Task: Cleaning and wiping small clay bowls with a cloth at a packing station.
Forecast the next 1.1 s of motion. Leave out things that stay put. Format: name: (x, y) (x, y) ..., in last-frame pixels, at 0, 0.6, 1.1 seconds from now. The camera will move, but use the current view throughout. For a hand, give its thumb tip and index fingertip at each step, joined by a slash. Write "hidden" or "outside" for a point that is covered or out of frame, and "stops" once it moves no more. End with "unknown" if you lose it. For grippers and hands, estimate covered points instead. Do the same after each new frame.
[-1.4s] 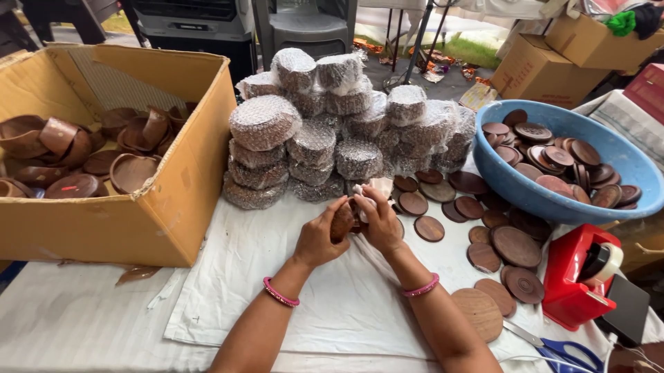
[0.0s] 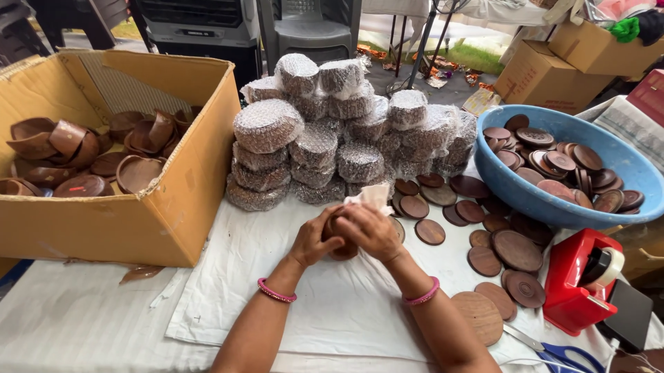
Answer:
small brown clay bowl: (340, 235) (342, 233) (354, 222)
white wiping cloth: (371, 200) (376, 197) (379, 212)
right hand: (344, 227)/(339, 217) (348, 219)/(344, 206) (375, 214)/(373, 194)

